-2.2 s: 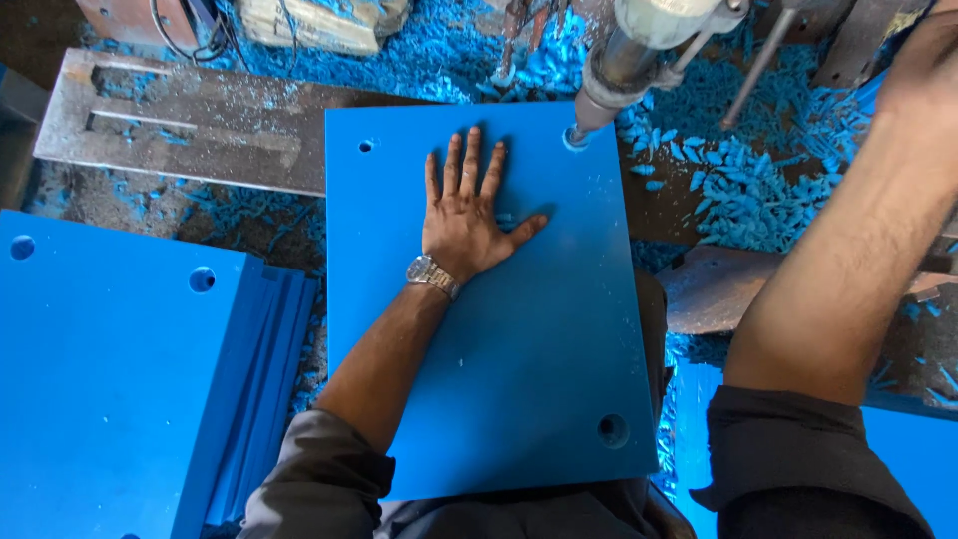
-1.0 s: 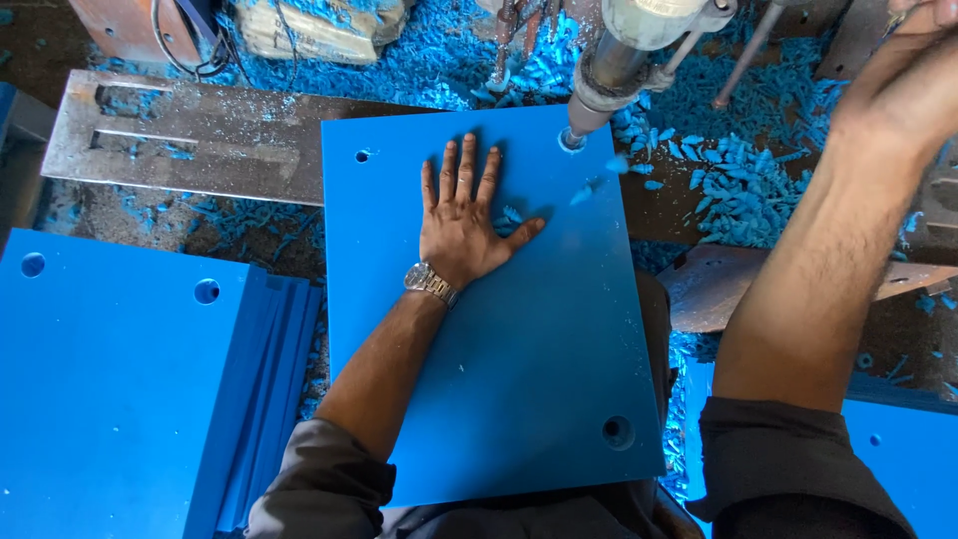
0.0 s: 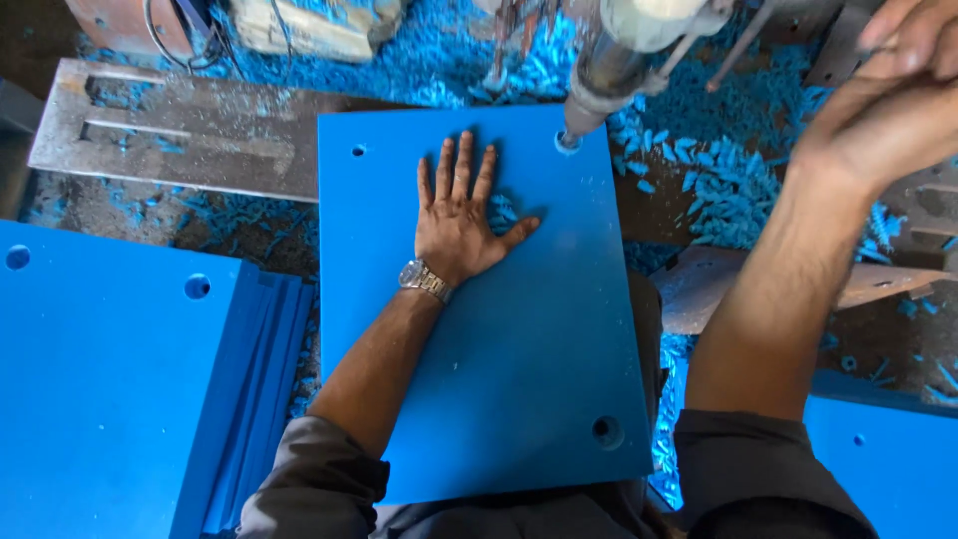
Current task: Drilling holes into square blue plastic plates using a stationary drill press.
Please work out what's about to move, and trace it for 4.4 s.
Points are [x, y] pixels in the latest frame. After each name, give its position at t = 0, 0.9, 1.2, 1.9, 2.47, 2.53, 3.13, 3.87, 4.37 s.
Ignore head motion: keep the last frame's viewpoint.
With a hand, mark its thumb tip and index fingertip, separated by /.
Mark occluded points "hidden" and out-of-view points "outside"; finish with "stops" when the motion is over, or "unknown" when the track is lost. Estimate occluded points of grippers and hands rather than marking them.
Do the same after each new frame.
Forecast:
blue plastic plate with corner holes: [482, 299] [481, 302] [484, 304] [480, 295] [483, 296] [482, 300] [487, 302] [483, 314] [491, 324]
drill press feed handle: [742, 42] [741, 34] [740, 34] [724, 27] [730, 21] [729, 28] [722, 21] [714, 11] [714, 11]
left hand: [536, 220]/[488, 141] [535, 222]/[487, 145] [535, 222]/[487, 145] [533, 221]/[485, 141] [536, 224]/[485, 144] [536, 224]/[485, 143] [541, 230]/[485, 147] [549, 249]/[504, 162] [558, 260]/[512, 172]
right hand: outside/[940, 75] outside/[912, 78] [955, 40]/[906, 77] [943, 63]/[887, 94] stops

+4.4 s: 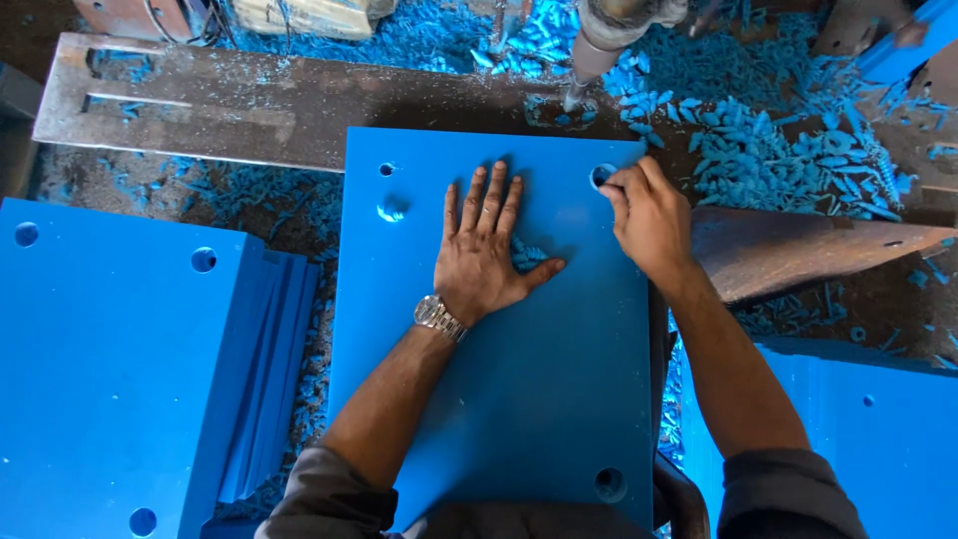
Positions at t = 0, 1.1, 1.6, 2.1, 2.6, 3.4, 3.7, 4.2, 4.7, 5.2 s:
blue plastic plate with corner holes: [494, 329] [494, 328] [503, 327] [415, 290] [428, 280] [413, 298] [410, 303] [447, 263] [462, 248] [461, 245]
drill press feed handle: [707, 15] hidden hidden hidden hidden hidden [765, 70] [748, 30] [763, 8] [775, 9]
left hand: [561, 265]/[514, 176] [688, 338]/[677, 269] outside/[661, 495] [571, 504]/[553, 472] [441, 434]/[435, 427] [287, 385]/[196, 375] [271, 360]/[181, 339] [291, 278]/[219, 245] [319, 233]/[246, 191] [505, 149]/[452, 78]
right hand: [603, 188]/[613, 185] [753, 190]/[768, 199] [579, 325]/[581, 288] [537, 239]/[553, 205] [569, 283]/[583, 249] unknown

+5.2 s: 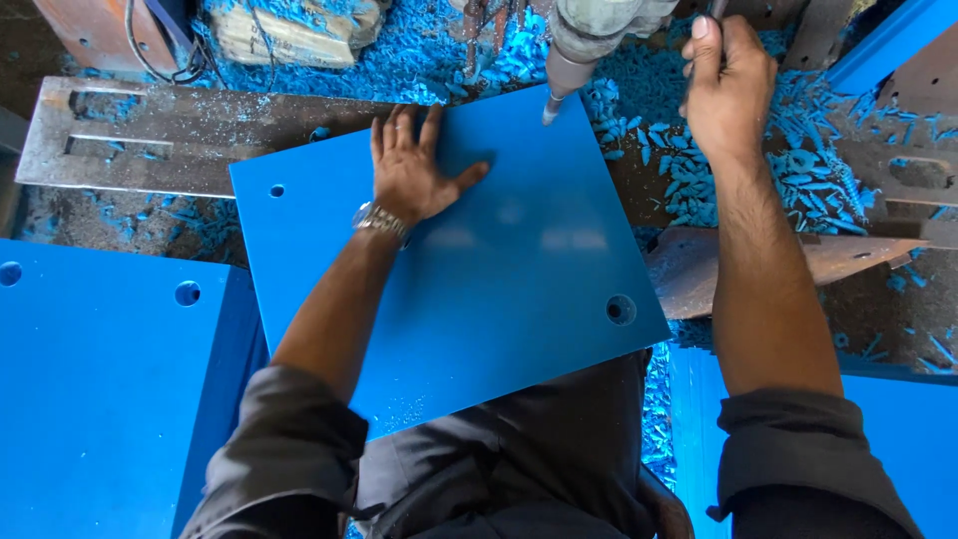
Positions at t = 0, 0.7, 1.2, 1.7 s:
right hand: [703, 27]/[694, 51] [710, 11]/[703, 27] outside [702, 19]/[701, 16]

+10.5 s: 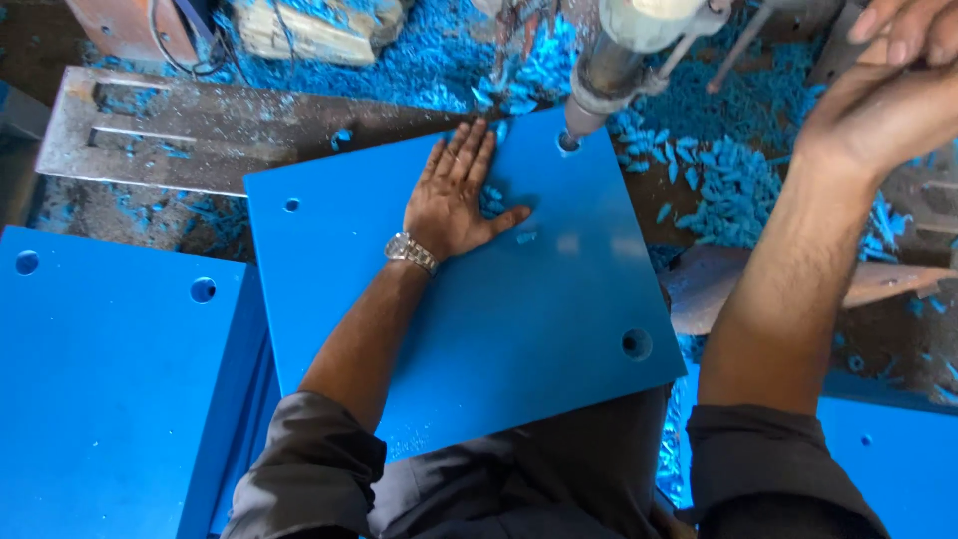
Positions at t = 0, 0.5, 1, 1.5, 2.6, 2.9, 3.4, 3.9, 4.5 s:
drill press feed handle: [741, 45] [744, 41] [740, 40] [741, 34] [741, 27] [746, 16] [738, 28] [758, 77] [741, 79]
right hand: outside/[937, 57] outside/[919, 76] outside/[923, 73] outside/[908, 77] outside/[885, 79] [949, 64]/[876, 86] [947, 64]/[873, 94] outside [766, 72]/[718, 112]

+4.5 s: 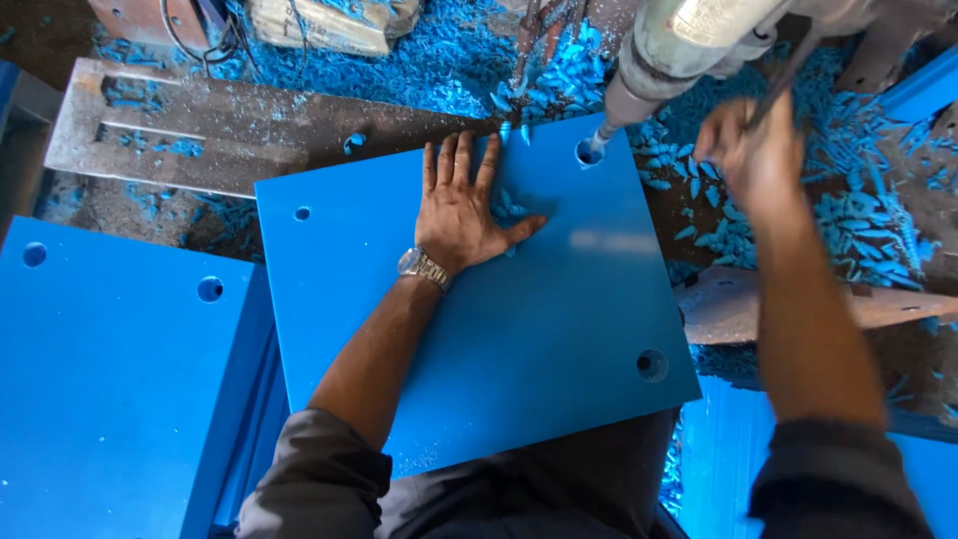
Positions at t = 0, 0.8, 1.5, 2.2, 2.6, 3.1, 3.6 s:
blue plastic plate with corner holes: [472, 293] [470, 347] [474, 345] [469, 356] [472, 351] [441, 302] [436, 284]
drill press feed handle: [778, 87] [807, 117] stops
left hand: [543, 223]/[491, 133] [560, 297]/[525, 192] [563, 299]/[532, 195] outside/[728, 497] [461, 524]/[493, 449] [358, 447]/[344, 387] [314, 388]/[284, 337]
right hand: [799, 76]/[744, 115] [624, 245]/[627, 241] [750, 212]/[748, 210] [735, 314]/[741, 298] [602, 282]/[618, 241] [574, 303]/[603, 256] [555, 330]/[593, 286]

